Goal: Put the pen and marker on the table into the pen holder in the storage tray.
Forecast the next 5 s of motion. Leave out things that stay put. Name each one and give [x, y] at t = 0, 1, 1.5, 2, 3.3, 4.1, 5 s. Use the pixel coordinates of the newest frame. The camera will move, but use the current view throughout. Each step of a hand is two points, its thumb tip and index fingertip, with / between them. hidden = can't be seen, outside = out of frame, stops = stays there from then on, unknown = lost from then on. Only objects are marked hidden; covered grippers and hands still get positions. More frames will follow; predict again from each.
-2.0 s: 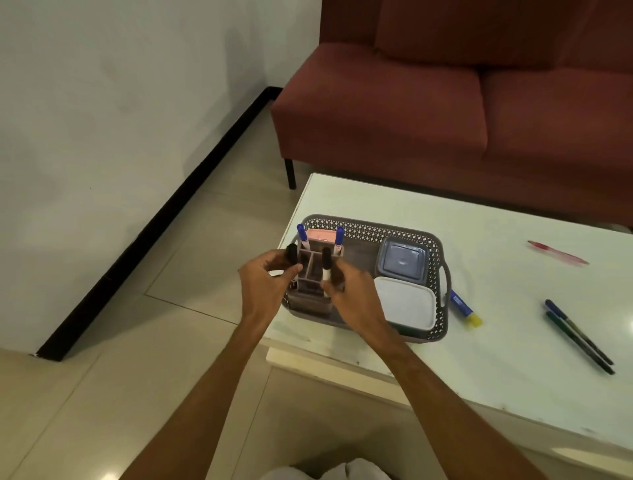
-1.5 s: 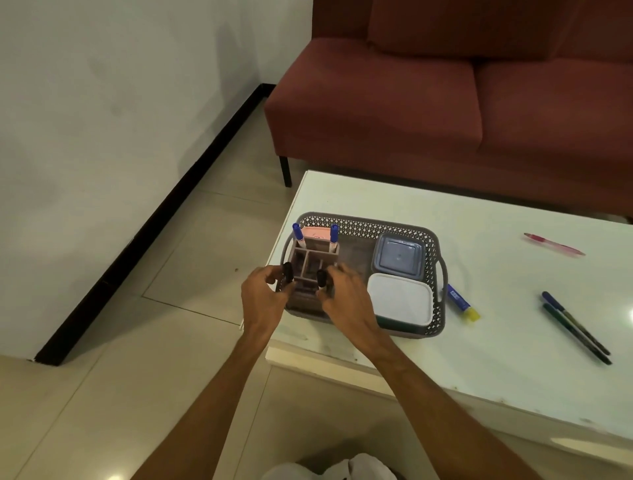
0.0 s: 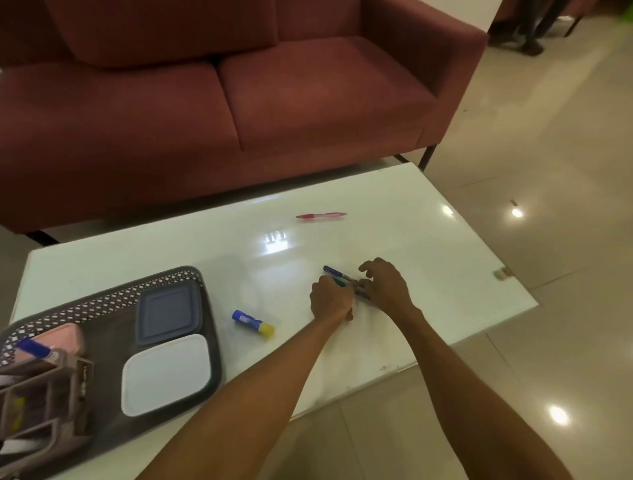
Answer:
green pen: [348, 287] [198, 276] outside outside outside stops
blue-capped pen: [348, 279] [232, 250] outside outside outside stops
red pen: [321, 216] [321, 216] [321, 216] [321, 216] [321, 216] [321, 216] [300, 242]
left hand: [355, 280]/[341, 290] [203, 272]/[193, 268] outside outside [90, 308]/[80, 298] [291, 248]/[286, 234] [248, 281]/[258, 264]
right hand: [361, 283]/[361, 272] [240, 260]/[232, 251] outside outside [124, 298]/[132, 287] [323, 229]/[322, 220] [313, 254]/[306, 245]

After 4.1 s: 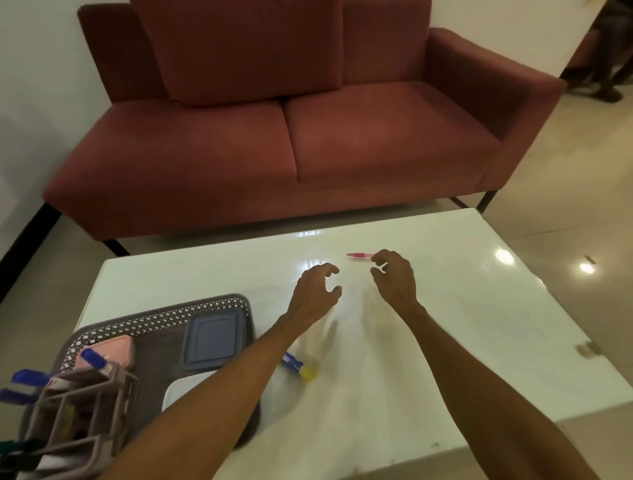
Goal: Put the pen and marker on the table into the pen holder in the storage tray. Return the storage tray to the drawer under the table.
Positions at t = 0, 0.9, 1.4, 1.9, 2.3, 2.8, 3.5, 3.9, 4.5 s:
red pen: [368, 256] [350, 282] [334, 300] [271, 268] [158, 307] [162, 324] [116, 355] [122, 377] [126, 416]
blue glue stick with yellow end: [297, 365] [297, 365] [301, 372] [210, 310] [58, 372] [83, 401] [218, 339] stops
left hand: [341, 289]/[336, 273] [294, 318]/[306, 301] [283, 368]/[293, 362] [214, 325]/[210, 309] [71, 383]/[52, 357] [80, 407]/[80, 397] outside [1, 410]/outside outside
right hand: [375, 271]/[374, 262] [362, 297]/[355, 287] [342, 324]/[335, 313] [255, 285]/[256, 277] [116, 341]/[108, 333] [114, 361]/[108, 349] [38, 412]/[25, 400] [53, 420]/[39, 404] [120, 365]/[127, 350]

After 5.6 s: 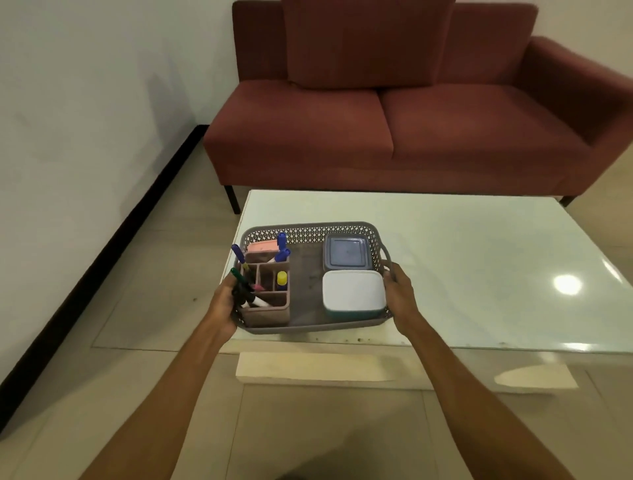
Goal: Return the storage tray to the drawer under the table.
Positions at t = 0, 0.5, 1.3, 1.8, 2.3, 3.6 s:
gray perforated storage tray: [312, 277] [319, 338] outside [306, 456] [307, 373] [304, 358]
left hand: [242, 269]/[255, 279] [230, 339]/[250, 340] outside [228, 454]/[246, 457] [253, 361]/[264, 362] [259, 356]/[264, 349]
right hand: [388, 274]/[378, 264] [409, 327]/[396, 316] outside/[383, 466] [385, 447]/[377, 432] [366, 364]/[359, 355] [352, 360]/[355, 344]

